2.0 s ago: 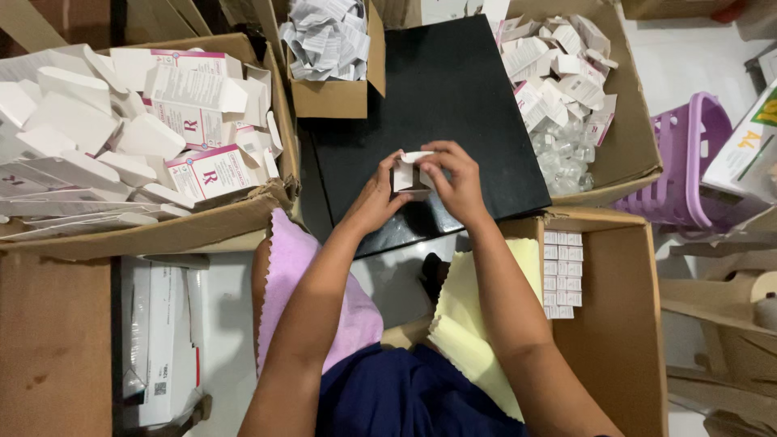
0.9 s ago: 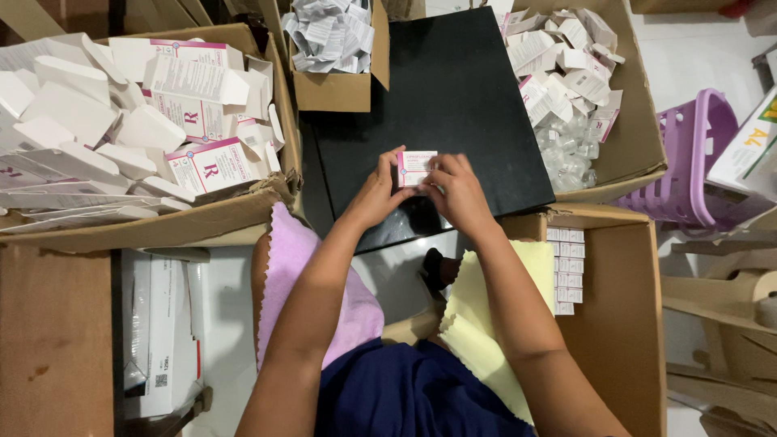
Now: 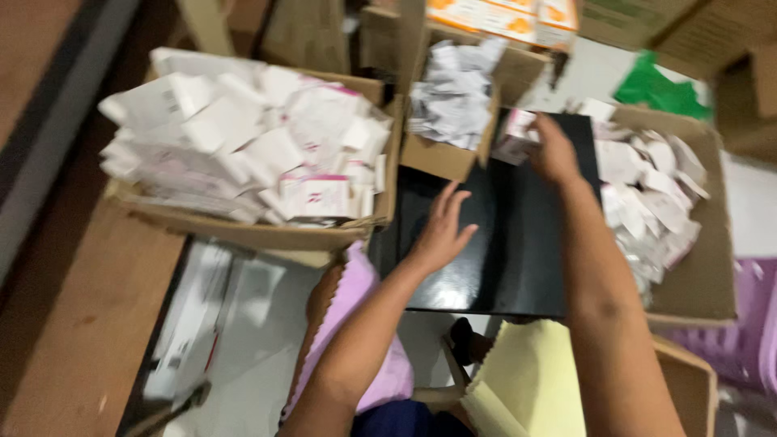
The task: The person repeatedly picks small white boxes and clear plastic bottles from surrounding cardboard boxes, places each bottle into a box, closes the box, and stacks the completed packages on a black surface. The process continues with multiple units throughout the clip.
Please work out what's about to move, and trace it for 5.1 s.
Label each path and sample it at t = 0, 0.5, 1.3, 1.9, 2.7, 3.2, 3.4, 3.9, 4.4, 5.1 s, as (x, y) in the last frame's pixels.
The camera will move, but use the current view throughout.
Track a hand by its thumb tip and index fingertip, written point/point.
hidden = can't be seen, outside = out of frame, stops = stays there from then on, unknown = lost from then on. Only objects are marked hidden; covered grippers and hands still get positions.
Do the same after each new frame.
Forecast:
white and pink carton: (316, 197) (330, 187) (483, 229) (460, 238) stops
clear plastic bottle: hidden hidden hidden hidden (613, 240) (633, 237) (556, 218) (412, 220) (432, 219) (467, 240)
folded paper leaflet: hidden hidden hidden hidden hidden hidden hidden hidden (485, 121) (456, 280)
left hand: (475, 227)/(466, 191) (329, 183)/(307, 164) (460, 257)/(480, 206) (570, 289)/(582, 251) (609, 279)/(614, 249) (614, 270)/(604, 230) (576, 249)/(545, 206) (419, 213)/(415, 202) (439, 213)/(441, 203) (473, 259)/(474, 227)
right hand: (527, 149)/(528, 120) (348, 191)/(342, 175) (499, 213)/(495, 208) (634, 263)/(634, 261) (601, 261)/(616, 248) (679, 236)/(628, 221) (586, 229)/(577, 216) (467, 163)/(469, 132) (497, 156)/(499, 150) (497, 257)/(505, 257)

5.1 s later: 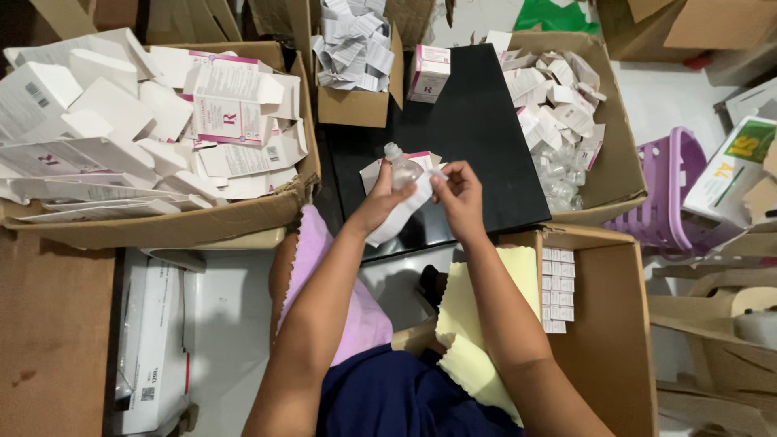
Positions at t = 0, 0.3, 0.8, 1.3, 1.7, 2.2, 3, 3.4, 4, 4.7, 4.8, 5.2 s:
clear plastic bottle: (403, 170) (406, 174) (406, 169) (412, 178) (408, 171) (411, 164) (434, 167) (438, 178) (441, 182) (437, 159) (449, 157) (477, 178)
folded paper leaflet: (402, 210) (463, 205) (465, 177) (471, 173) (466, 162) (482, 145) (507, 155) (520, 155) (544, 149) (507, 145) (518, 139) (509, 172)
left hand: (412, 184)/(407, 157) (422, 198)/(407, 159) (398, 171)/(398, 159) (403, 174)/(396, 164) (398, 168)/(390, 163) (414, 182)/(394, 156) (427, 186)/(422, 158) (437, 198)/(425, 164) (434, 210)/(434, 173) (420, 172)/(422, 153) (423, 177)/(426, 152) (400, 174)/(385, 146)
right hand: (433, 178)/(441, 176) (438, 179)/(451, 165) (415, 192)/(427, 158) (408, 204)/(425, 164) (409, 200)/(428, 164) (423, 185)/(428, 159) (427, 188)/(429, 164) (440, 170)/(447, 156) (447, 169)/(449, 155) (425, 189)/(440, 153) (437, 182)/(447, 153) (457, 190)/(489, 169)

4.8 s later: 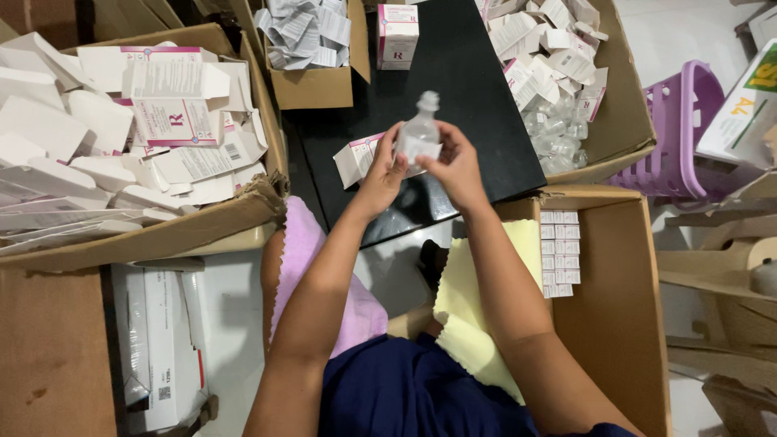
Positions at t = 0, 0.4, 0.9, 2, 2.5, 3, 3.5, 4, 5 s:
white and pink carton: (367, 158) (367, 158) (387, 162) (382, 180) (382, 177) (387, 183) (387, 154) (377, 151) (377, 151)
clear plastic bottle: (420, 134) (461, 150) (455, 150) (455, 150) (455, 150) (455, 150) (455, 150) (455, 150) (449, 142)
folded paper leaflet: (420, 149) (463, 162) (442, 162) (442, 162) (442, 162) (442, 162) (442, 162) (442, 162) hidden
left hand: (401, 155)/(405, 125) (379, 152)/(360, 123) (362, 189)/(349, 135) (398, 197)/(375, 128) (396, 196)/(376, 128) (395, 186)/(375, 127) (400, 177)/(364, 131) (412, 187)/(390, 174) (451, 156)/(431, 131)
right hand: (419, 158)/(428, 125) (446, 162)/(479, 136) (433, 178)/(486, 125) (426, 149)/(424, 133) (416, 154)/(412, 139) (406, 174)/(406, 145) (421, 149)/(414, 142) (482, 137)/(487, 115) (450, 164)/(459, 143)

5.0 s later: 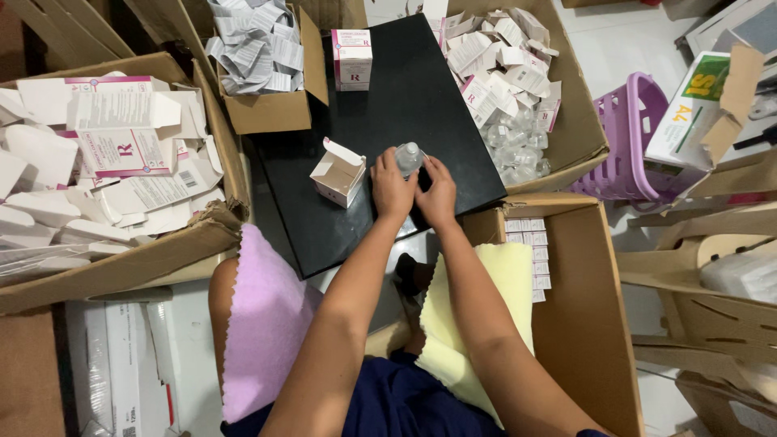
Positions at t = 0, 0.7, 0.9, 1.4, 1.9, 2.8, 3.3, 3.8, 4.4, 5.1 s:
white and pink carton: (339, 175) (339, 175) (339, 175) (342, 184) (355, 169) (356, 187) (356, 191) (356, 182) (364, 182) (358, 186)
clear plastic bottle: (408, 160) (413, 158) (379, 155) (332, 160) (347, 161) (332, 193) (339, 195) hidden hidden hidden
folded paper leaflet: hidden (384, 185) (268, 225) (61, 246) (173, 215) hidden hidden hidden hidden hidden
left hand: (415, 172)/(394, 148) (392, 205)/(372, 178) (353, 203)/(317, 174) (350, 196)/(329, 161) (356, 190)/(333, 152) (351, 203)/(345, 159) (344, 202)/(350, 165) (359, 207)/(336, 159) (374, 210)/(347, 165) (372, 209)/(337, 164)
right hand: (415, 179)/(423, 158) (405, 167)/(429, 150) (379, 176)/(397, 147) (348, 178)/(361, 149) (360, 177)/(372, 151) (360, 206)/(351, 164) (356, 206)/(357, 171) (349, 189)/(351, 168) (360, 203)/(354, 190) (365, 186)/(358, 173)

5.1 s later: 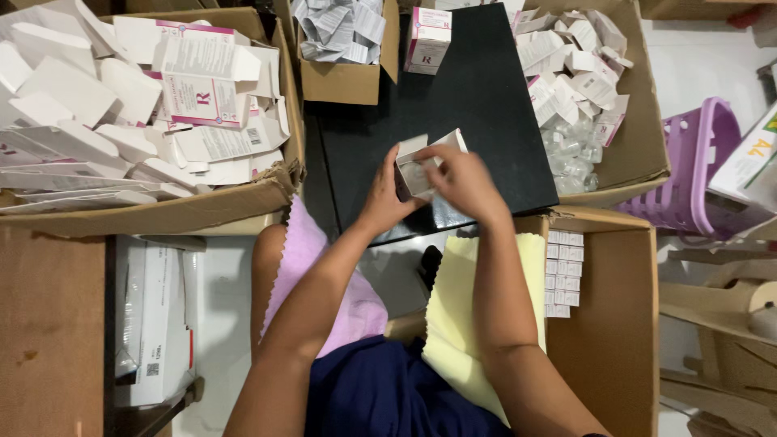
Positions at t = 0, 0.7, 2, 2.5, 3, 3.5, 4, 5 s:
white and pink carton: (427, 40) (427, 40) (427, 40) (427, 40) (449, 35) (452, 34) (427, 33) (427, 33)
white and pink carton: (419, 171) (417, 172) (417, 170) (462, 134) (465, 56) (468, 38) stops
white and pink carton: (199, 80) (199, 80) (199, 80) (199, 80) (199, 80) (199, 80) (213, 85) (413, 128)
left hand: (425, 197)/(400, 146) (429, 192)/(397, 151) (422, 196)/(400, 151) (430, 194)/(406, 144) (442, 35)/(447, 8) (446, 31)/(439, 9) (233, 131)/(194, 105) (408, 153)/(394, 128)
right hand: (428, 172)/(422, 159) (412, 189)/(416, 178) (407, 201)/(412, 187) (470, 148)/(473, 121) (483, 73)/(472, 24) (475, 44)/(465, 3) (249, 122)/(241, 100) (438, 145)/(452, 104)

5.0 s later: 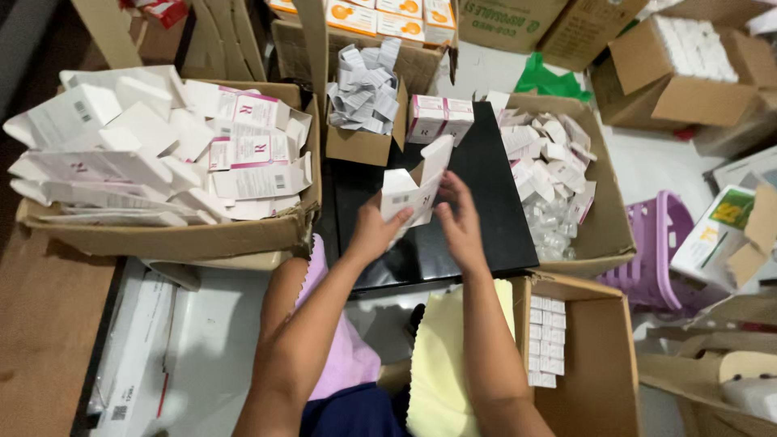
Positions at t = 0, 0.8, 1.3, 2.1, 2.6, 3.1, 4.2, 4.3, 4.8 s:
white and pink carton: (415, 191) (429, 201) (422, 204) (429, 211) (433, 191) stops
clear plastic bottle: hidden hidden hidden hidden hidden hidden (535, 199) (489, 199) (357, 196)
left hand: (410, 210)/(399, 190) (432, 227)/(415, 180) (428, 229)/(410, 178) (445, 229)/(423, 185) (454, 222)/(426, 190) (554, 236)/(566, 225) (521, 232)/(516, 191) (487, 228)/(475, 182) (380, 203)/(348, 181)
right hand: (437, 204)/(449, 173) (452, 206)/(469, 184) (436, 209)/(438, 202) (450, 206)/(439, 204) (563, 186)/(568, 176) (531, 252)/(534, 244) (527, 215)/(539, 182) (483, 219)/(486, 183) (363, 127)/(366, 119)

